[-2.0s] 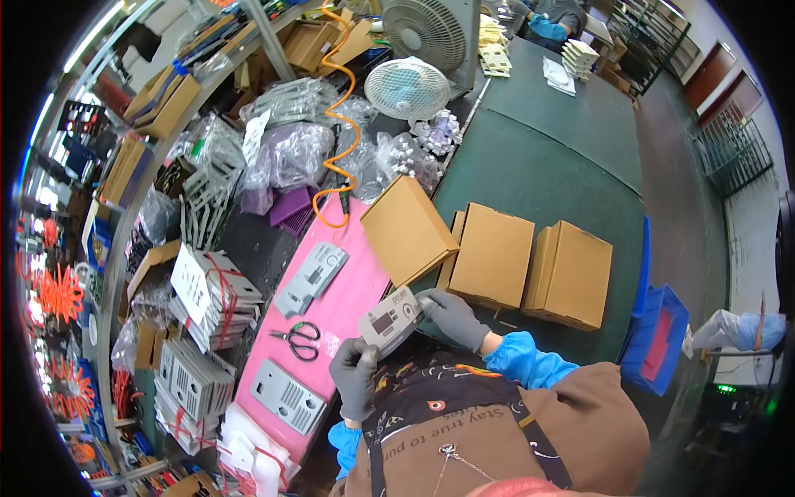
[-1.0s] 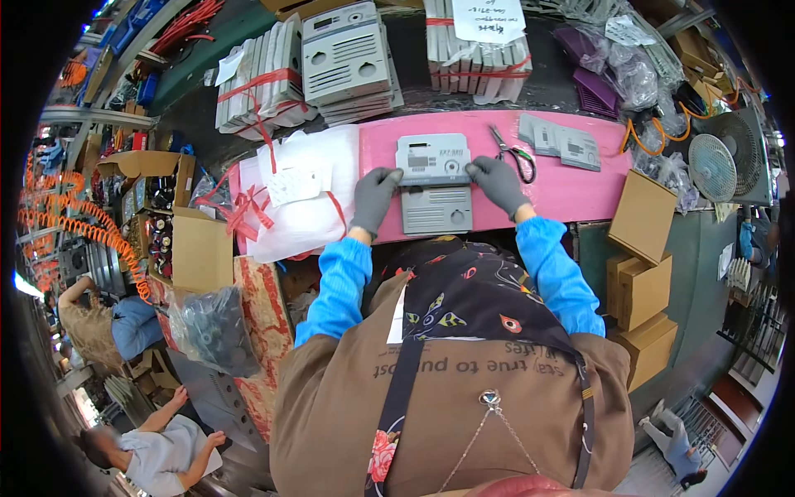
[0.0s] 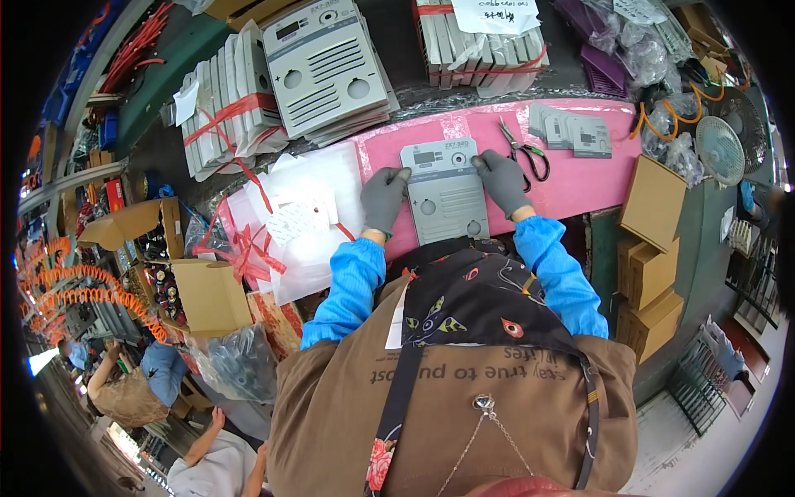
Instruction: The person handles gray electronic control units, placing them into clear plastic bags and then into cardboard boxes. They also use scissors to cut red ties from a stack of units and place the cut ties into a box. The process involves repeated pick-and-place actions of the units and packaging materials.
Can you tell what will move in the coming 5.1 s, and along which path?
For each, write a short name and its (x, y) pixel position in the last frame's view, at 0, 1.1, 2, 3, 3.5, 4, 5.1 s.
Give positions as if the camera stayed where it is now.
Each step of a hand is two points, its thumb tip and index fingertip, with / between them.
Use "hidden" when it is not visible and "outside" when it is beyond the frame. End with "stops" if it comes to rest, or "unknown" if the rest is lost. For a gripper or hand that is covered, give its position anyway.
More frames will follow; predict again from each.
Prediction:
gray printed faceplate sticker: (440, 157) (438, 159) (439, 158) (428, 156) (438, 154) (470, 168) (497, 125)
gray vented metal panel: (446, 196) (446, 196) (446, 196) (441, 190) (449, 190) (479, 207) (525, 196)
left hand: (407, 171)/(406, 177) (408, 173)/(406, 180) (409, 175)/(405, 181) (397, 164)/(375, 166) (405, 181)/(399, 189) (414, 179)/(426, 167) (459, 224)/(457, 198)
right hand: (475, 160)/(481, 163) (475, 162)/(482, 166) (476, 161)/(485, 167) (457, 149)/(460, 149) (454, 178)/(464, 173) (495, 203)/(493, 184) (537, 227)/(521, 190)

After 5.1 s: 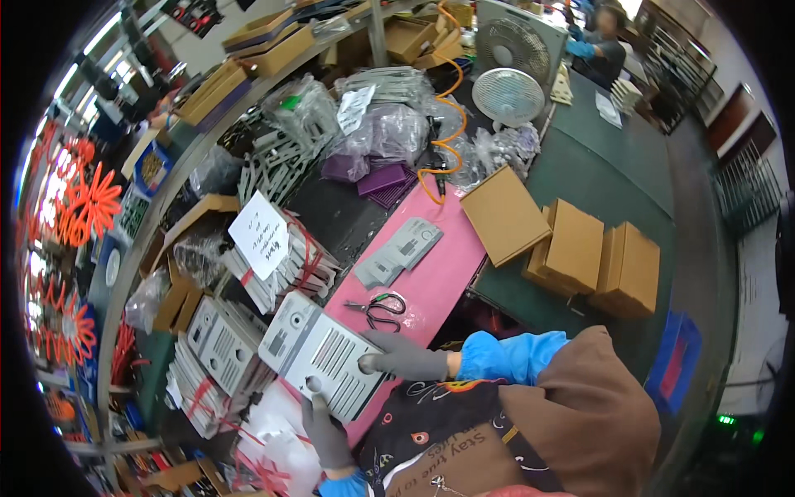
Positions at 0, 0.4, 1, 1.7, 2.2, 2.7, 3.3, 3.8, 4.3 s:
gray printed faceplate sticker: (287, 329) (255, 318) (192, 324) (200, 306) stops
gray vented metal panel: (323, 355) (288, 348) (217, 344) (218, 330) stops
bundle of gray panels with paper note: (281, 258) (281, 258) (281, 258) (281, 258) (281, 258) (281, 258) (287, 259) (296, 253) (290, 256)
black-handled scissors: (379, 311) (379, 311) (379, 311) (379, 311) (379, 311) (379, 311) (408, 304) (432, 298) (441, 283)
left hand: (317, 393)/(319, 377) (303, 406)/(300, 392) (235, 385)/(230, 376) (221, 384)/(213, 374) (287, 442)/(250, 418) (307, 372)/(280, 350) (300, 232)/(301, 210) (288, 235)/(281, 232) (274, 227)/(277, 238)
right hand: (366, 362)/(353, 344) (330, 365)/(325, 338) (246, 340)/(247, 331) (308, 351)/(306, 339) (391, 362)/(391, 354) (396, 352)/(394, 344) (381, 316)/(380, 309) (444, 306)/(437, 282) (439, 297)/(424, 285)

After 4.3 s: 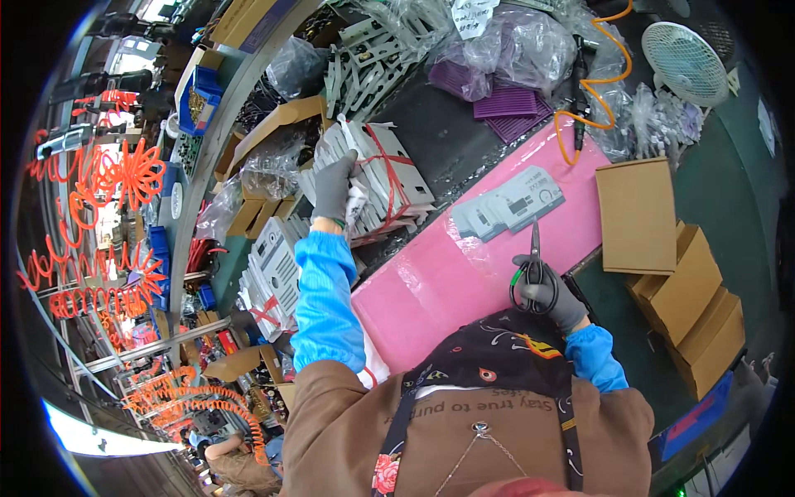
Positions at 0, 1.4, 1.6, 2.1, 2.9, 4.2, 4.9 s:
bundle of gray panels with paper note: (373, 180) (403, 324) (384, 327) (409, 311) (412, 320) (414, 309) (409, 309)
black-handled scissors: (534, 273) (367, 230) (391, 201) (487, 323) (488, 353) (489, 338) (496, 336)
red plastic tie: (388, 174) (398, 329) (384, 336) (400, 290) (395, 296) (392, 283) (385, 285)
left hand: (349, 159)/(354, 168) (478, 310)/(468, 293) (453, 364)/(457, 347) (415, 327)/(410, 328) (410, 339)/(408, 327) (401, 311)/(393, 311) (387, 307)/(390, 315)
right hand: (526, 291)/(516, 260) (376, 245)/(363, 228) (394, 232)/(385, 206) (482, 344)/(474, 306) (475, 375)/(474, 331) (479, 369)/(476, 322) (485, 362)/(480, 318)

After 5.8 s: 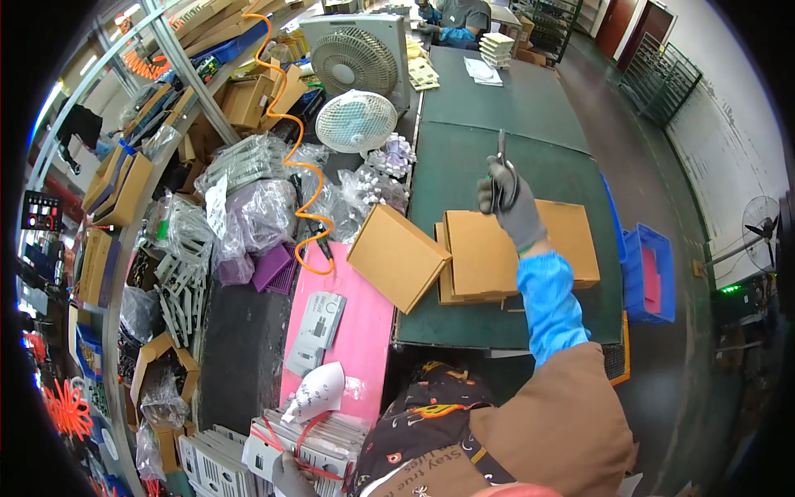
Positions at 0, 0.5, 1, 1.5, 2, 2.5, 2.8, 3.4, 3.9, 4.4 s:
bundle of gray panels with paper note: (308, 450) (302, 443) (304, 441) (302, 439) (308, 424) (299, 452) (297, 462) (294, 467) (301, 463) (303, 461)
black-handled scissors: (502, 174) (478, 178) (414, 267) (482, 242) (656, 47) (426, 241) (341, 402) (301, 446) (388, 329) (367, 319)
red plastic tie: (280, 445) (277, 441) (275, 446) (286, 449) (296, 452) (307, 455) (316, 440) (308, 452) (308, 439) (308, 439)
left hand: (283, 454)/(296, 462) (285, 453)/(297, 460) (287, 451)/(294, 457) (282, 450)/(292, 459) (288, 450)/(296, 462) (288, 457)/(302, 460) (301, 465)/(317, 466) (314, 460)/(322, 455) (303, 476)/(285, 466) (298, 476)/(293, 476)
right hand: (496, 167)/(488, 163) (473, 176)/(467, 158) (418, 281)/(411, 258) (483, 222)/(476, 231) (669, 35)/(663, 32) (420, 255)/(405, 232) (355, 419)/(339, 409) (288, 447)/(299, 451) (386, 340)/(388, 326) (387, 301)/(376, 296)

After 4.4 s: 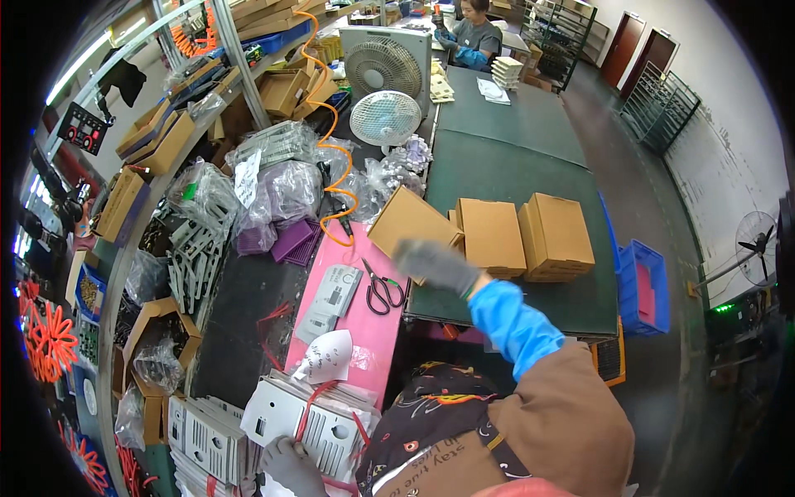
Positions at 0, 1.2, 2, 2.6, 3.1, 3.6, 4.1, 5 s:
red plastic tie: (308, 408) (308, 408) (311, 437) (316, 465) (366, 438) (401, 389) (438, 389) (395, 368)
left hand: (298, 445)/(293, 444) (288, 433)/(308, 452) (302, 427)/(314, 442) (304, 472)/(316, 472) (358, 492)/(366, 488) (371, 459)/(367, 459) (374, 470)/(378, 465) (350, 461)/(342, 457)
right hand: (407, 261)/(396, 260) (590, 194)/(580, 186) (323, 439)/(296, 430) (333, 457)/(324, 444) (398, 413)/(395, 408) (373, 412)/(370, 398) (419, 365)/(416, 366) (347, 308)/(340, 296)

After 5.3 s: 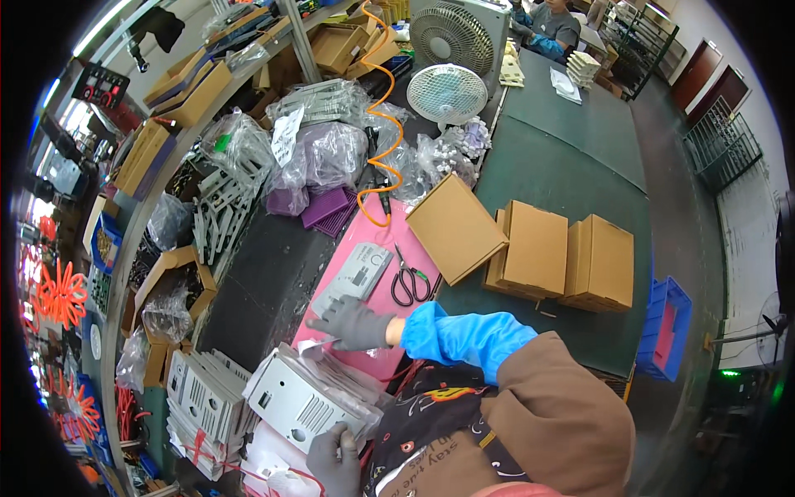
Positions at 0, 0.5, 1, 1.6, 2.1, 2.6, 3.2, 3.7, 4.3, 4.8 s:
gray printed faceplate sticker: (364, 268) (364, 268) (364, 268) (364, 268) (364, 268) (366, 265) (362, 300) (356, 358) (331, 375) (330, 357)
white sticker backing sheet: hidden hidden hidden hidden hidden hidden hidden hidden (335, 394) (293, 448)
left hand: (348, 434)/(342, 427) (337, 404)/(319, 393) (307, 364)/(288, 347) (313, 347)/(310, 352) (363, 352)/(354, 344) (389, 380)/(379, 371) (366, 370)/(352, 364) (354, 358)/(349, 363) (349, 407)/(339, 412) (288, 473)/(288, 467)
right hand: (335, 347)/(313, 321) (359, 364)/(352, 359) (383, 346)/(378, 343) (610, 79)/(597, 74) (421, 165)/(406, 157) (380, 274)/(363, 270) (370, 353)/(349, 351) (379, 366)/(349, 349) (340, 380)/(323, 367) (327, 340)/(320, 332)

